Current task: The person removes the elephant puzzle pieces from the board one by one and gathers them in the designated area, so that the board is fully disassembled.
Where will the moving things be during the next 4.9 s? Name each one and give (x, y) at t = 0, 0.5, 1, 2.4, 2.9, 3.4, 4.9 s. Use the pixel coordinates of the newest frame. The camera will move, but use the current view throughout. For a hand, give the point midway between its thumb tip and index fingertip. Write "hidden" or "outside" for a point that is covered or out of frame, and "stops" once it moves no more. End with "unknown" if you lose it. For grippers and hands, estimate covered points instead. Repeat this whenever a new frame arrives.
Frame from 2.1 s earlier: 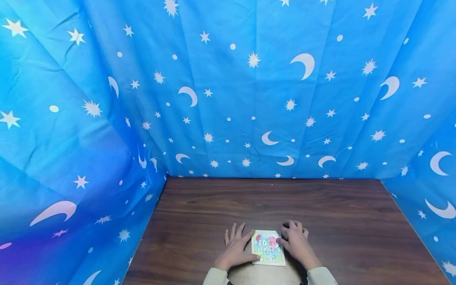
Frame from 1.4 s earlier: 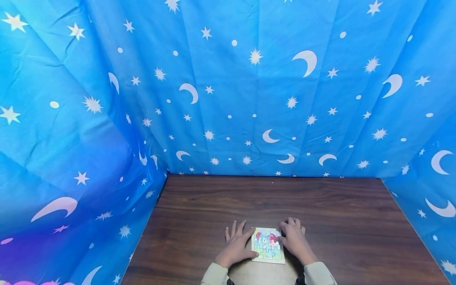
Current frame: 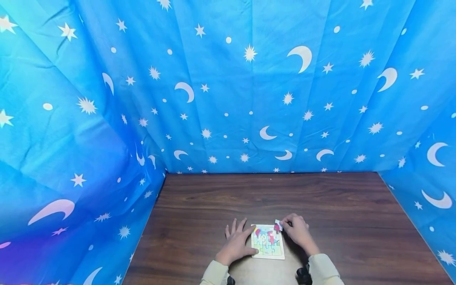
white and red corner puzzle piece: (278, 226) (292, 226) stops
right hand: (284, 224) (299, 225) (301, 226) (271, 229) (270, 231) (271, 231) (275, 226)

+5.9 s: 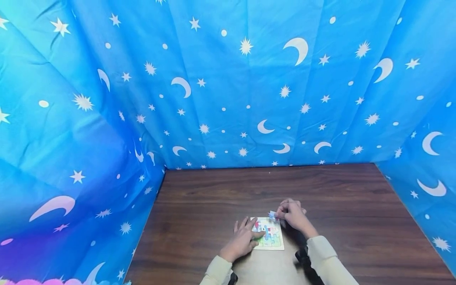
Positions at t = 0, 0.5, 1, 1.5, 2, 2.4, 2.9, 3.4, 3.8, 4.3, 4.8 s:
light blue and pink edge puzzle piece: (275, 215) (298, 216) (308, 222) (309, 219) stops
left hand: (265, 237) (262, 233) (258, 230) stops
right hand: (281, 215) (307, 216) (315, 220) (314, 217) (316, 218) (296, 212) (263, 219) (260, 224) stops

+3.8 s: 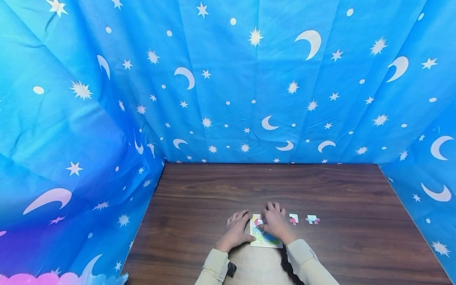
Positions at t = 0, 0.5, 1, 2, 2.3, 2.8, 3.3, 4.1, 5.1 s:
yellow and red corner puzzle piece: (257, 222) (257, 221) (258, 221) (263, 228) (269, 227) (301, 220) (324, 219) (335, 220) (335, 219)
right hand: (262, 224) (262, 225) (263, 222) (269, 226) (277, 224) (309, 218) (333, 215) (341, 216) (323, 205)

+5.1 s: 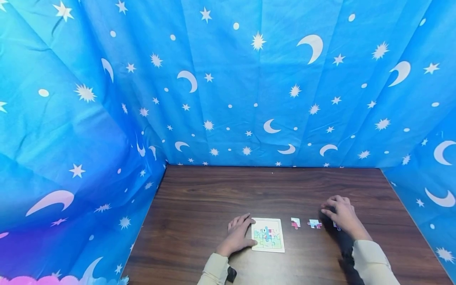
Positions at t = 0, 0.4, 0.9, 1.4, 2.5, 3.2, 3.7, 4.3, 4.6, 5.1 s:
pink and green edge puzzle piece: (274, 234) (274, 234) (274, 234) (274, 234) (277, 234) (277, 234) (276, 235) (277, 235) (277, 234) (290, 226)
left hand: (259, 232) (260, 232) (260, 229) (264, 235) (266, 239) (270, 245) stops
right hand: (325, 209) (298, 210) (280, 226) (283, 234) (284, 233) (285, 234) (283, 234) (283, 234) (282, 232) (297, 224)

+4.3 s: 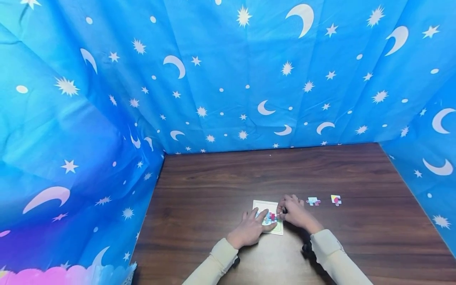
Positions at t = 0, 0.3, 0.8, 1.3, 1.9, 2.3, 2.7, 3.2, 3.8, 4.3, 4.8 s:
pink and green edge puzzle piece: (275, 216) (276, 215) (287, 207) (298, 218) stops
blue elephant face puzzle piece: (267, 217) (267, 217) (267, 217) (267, 217) (267, 217) (267, 217) (267, 217) (266, 215) (272, 214) (300, 215) (315, 217)
left hand: (271, 227) (271, 229) (271, 228) (263, 217) (260, 217) (259, 216) (261, 218) (255, 220) stops
right hand: (282, 215) (281, 213) (294, 205) (305, 218) (305, 216) (296, 211) (270, 214) (268, 217) (275, 215) (303, 216) (318, 218)

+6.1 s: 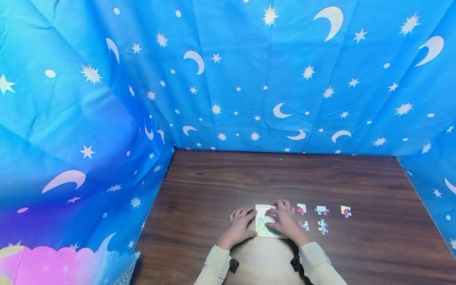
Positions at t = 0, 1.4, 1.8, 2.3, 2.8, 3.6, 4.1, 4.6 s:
blue and green edge puzzle piece: (264, 220) (264, 220) (266, 218) (298, 219) (347, 232) stops
right hand: (269, 219) (270, 216) (273, 215) (307, 217) (355, 231) (335, 220) (297, 223) (286, 231)

